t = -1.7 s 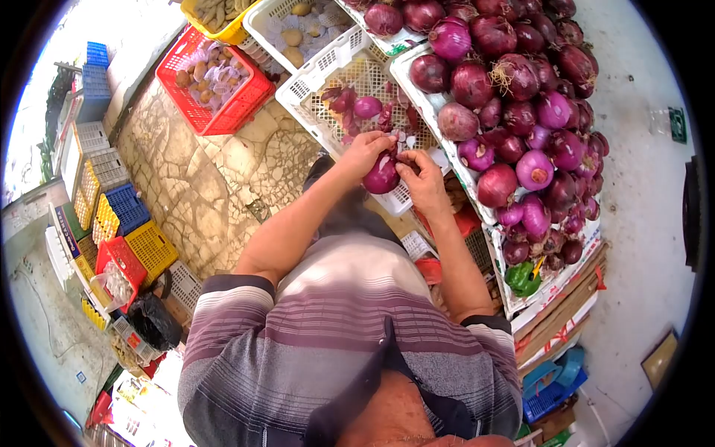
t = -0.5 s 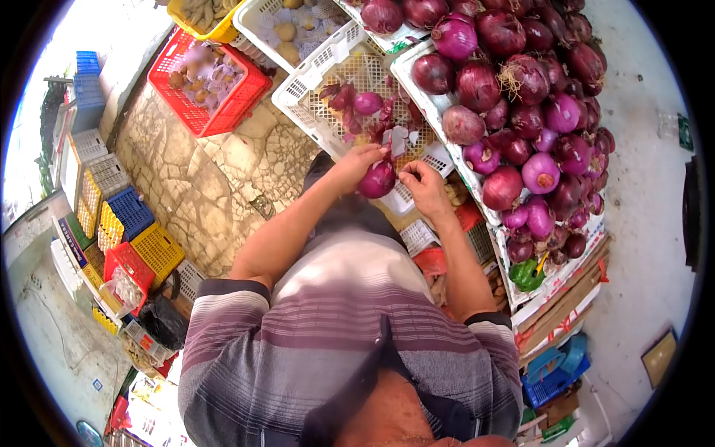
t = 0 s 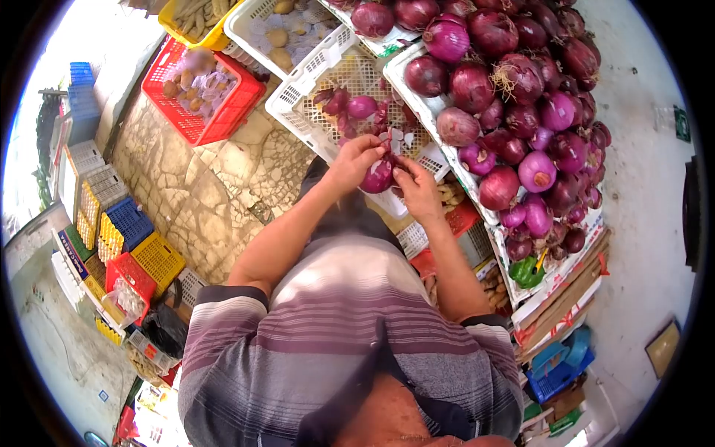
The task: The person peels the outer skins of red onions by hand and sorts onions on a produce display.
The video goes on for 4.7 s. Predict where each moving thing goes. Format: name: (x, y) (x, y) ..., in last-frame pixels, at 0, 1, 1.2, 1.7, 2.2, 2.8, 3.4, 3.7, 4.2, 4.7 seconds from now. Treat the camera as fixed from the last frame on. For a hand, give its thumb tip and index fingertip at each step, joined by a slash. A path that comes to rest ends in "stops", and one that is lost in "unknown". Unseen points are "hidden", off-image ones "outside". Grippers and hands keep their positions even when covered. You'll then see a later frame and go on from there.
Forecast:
small purple onion: (378, 174) (377, 180) (375, 180) (370, 180) (368, 180) (378, 160) (399, 171) (397, 176) (397, 183) (398, 186)
left hand: (381, 151)/(385, 150) (386, 160)/(384, 156) (384, 161)/(384, 158) (374, 158)/(375, 155) (369, 154)/(374, 151) (366, 131)/(377, 132) (394, 177)/(401, 147) (395, 180)/(398, 152) (402, 188)/(399, 163) (404, 189)/(402, 169)
right hand: (395, 171)/(391, 163) (390, 174)/(389, 168) (393, 174)/(392, 168) (391, 170)/(389, 166) (403, 171)/(396, 168) (398, 174)/(390, 163) (399, 182)/(414, 154) (392, 191)/(412, 158) (392, 200)/(413, 166) (390, 204)/(411, 170)

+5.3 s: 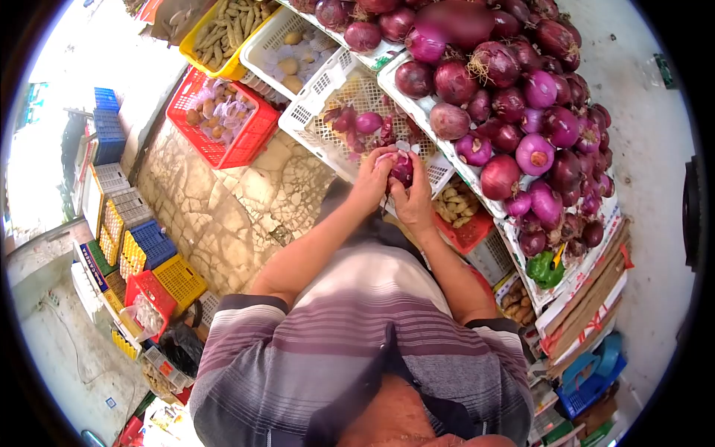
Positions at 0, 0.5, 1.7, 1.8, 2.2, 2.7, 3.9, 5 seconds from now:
small purple onion: (400, 169) (402, 172) (400, 178) (399, 178) (395, 181) (395, 184) (392, 163) (397, 163)
left hand: (390, 157)/(398, 153) (389, 154)/(401, 159) (398, 174)/(400, 154) (397, 172)/(398, 154) (392, 160)/(395, 156) (394, 163)/(396, 165) (379, 144)/(384, 143) (388, 154)/(384, 145)
right hand: (395, 179)/(413, 153) (406, 175)/(413, 157) (410, 182)/(410, 159) (408, 181)/(408, 159) (404, 179)/(400, 162) (409, 173)/(401, 166) (419, 174)/(411, 169) (413, 168)/(408, 159)

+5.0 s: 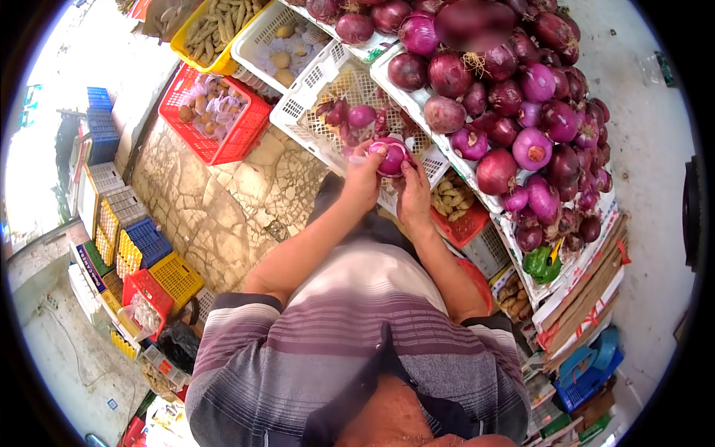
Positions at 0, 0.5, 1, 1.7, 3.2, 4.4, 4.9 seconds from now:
left hand: (381, 148)/(377, 139) (387, 155)/(384, 140) (387, 155)/(386, 136) (375, 147)/(381, 140) (387, 159)/(392, 137) (378, 159)/(375, 149) (368, 147)/(377, 147)
right hand: (406, 163)/(402, 153) (412, 166)/(408, 156) (416, 167)/(415, 151) (398, 176)/(411, 154) (404, 171)/(419, 141) (385, 181)/(403, 156) (399, 177)/(408, 155)

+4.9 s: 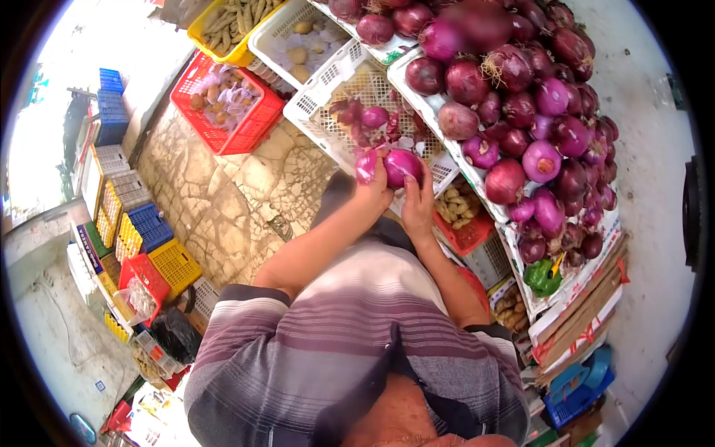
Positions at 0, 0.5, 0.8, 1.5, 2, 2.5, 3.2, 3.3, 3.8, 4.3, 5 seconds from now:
small purple onion: (402, 169) (404, 169) (401, 179) (401, 185) (414, 182) (403, 175) (391, 172) (391, 171) (390, 174) (396, 182) (369, 109)
yellow-handled knife: (556, 266) (556, 266) (556, 266) (556, 266) (556, 266) (556, 266) (559, 262) (560, 262) (563, 258) (424, 192) (430, 194)
left hand: (381, 148)/(389, 148) (398, 164)/(388, 149) (393, 157)/(393, 149) (400, 158)/(399, 159) (399, 130)/(404, 141) (406, 160)/(410, 153) (395, 159)/(404, 152) (397, 162)/(402, 152) (401, 173)/(396, 157) (411, 194)/(399, 175) (374, 109)/(376, 88)
right hand: (410, 179)/(420, 158) (421, 175)/(420, 158) (418, 171)/(418, 155) (397, 181)/(399, 173) (400, 191)/(425, 171) (409, 177)/(422, 162) (557, 252)/(561, 256) (559, 253)/(563, 252) (556, 250)/(565, 243) (425, 201)/(428, 191) (422, 201)/(426, 199)

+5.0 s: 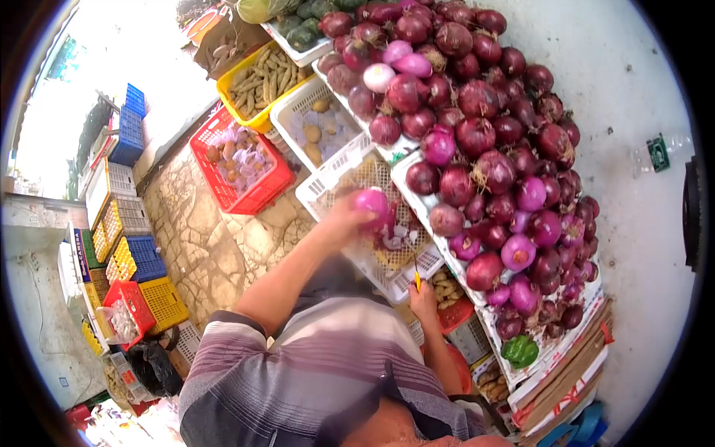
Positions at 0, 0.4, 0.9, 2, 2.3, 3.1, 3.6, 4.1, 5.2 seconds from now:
small purple onion: (372, 209) (444, 108) stops
yellow-handled knife: (418, 279) (419, 267) (416, 277) (406, 285) (439, 299) (537, 334) (538, 313) stops
large dark red onion: hidden (554, 143) (554, 143) (554, 143) (554, 143) (554, 143) (554, 143) (552, 135) (499, 162)
left hand: (376, 213)/(380, 192) (443, 120)/(434, 84) (420, 125)/(417, 112) (462, 351)/(501, 352) (463, 357)/(505, 355) (357, 211)/(360, 199) (385, 220)/(382, 208) (367, 227)/(364, 216) (499, 151)/(500, 129)
right hand: (410, 285)/(414, 284) (410, 274)/(414, 274) (404, 279)/(407, 280) (401, 285)/(403, 285) (398, 314)/(397, 317) (547, 320)/(544, 322) (566, 289)/(571, 288) (545, 136)/(560, 127) (484, 176)/(520, 149)

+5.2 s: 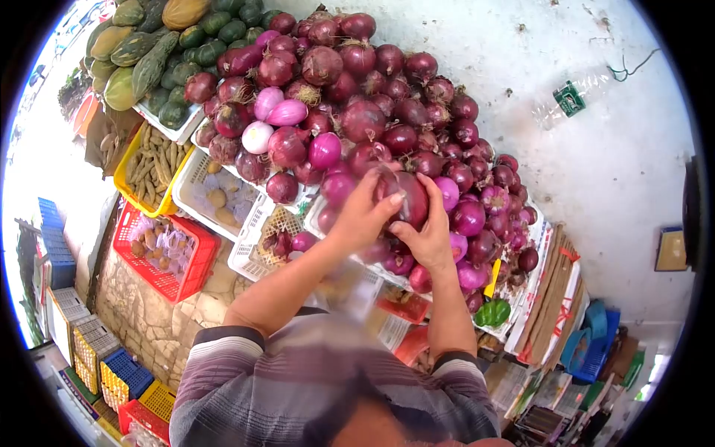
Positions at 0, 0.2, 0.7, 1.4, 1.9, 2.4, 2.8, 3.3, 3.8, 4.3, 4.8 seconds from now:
large dark red onion: (401, 200) (393, 204) (393, 220) (337, 239) (337, 238) (326, 242) (308, 244) (354, 267) (377, 261) (409, 273) (379, 264)
left hand: (397, 197)/(393, 167) (386, 199)/(385, 171) (337, 190)/(347, 189) (344, 266)/(328, 217) (344, 266)/(324, 215) (318, 253)/(315, 214) (275, 223)/(312, 218) (341, 250)/(350, 238) (357, 246)/(351, 241) (345, 245)/(339, 248) (323, 268)/(305, 236)
right hand: (390, 226)/(419, 179) (377, 229)/(411, 183) (406, 247)/(415, 207) (361, 251)/(363, 242) (365, 249)/(368, 243) (390, 244)/(389, 237) (419, 273)/(414, 267) (344, 290)/(374, 252) (365, 281)/(403, 253) (450, 289)/(413, 251) (384, 281)/(398, 243)

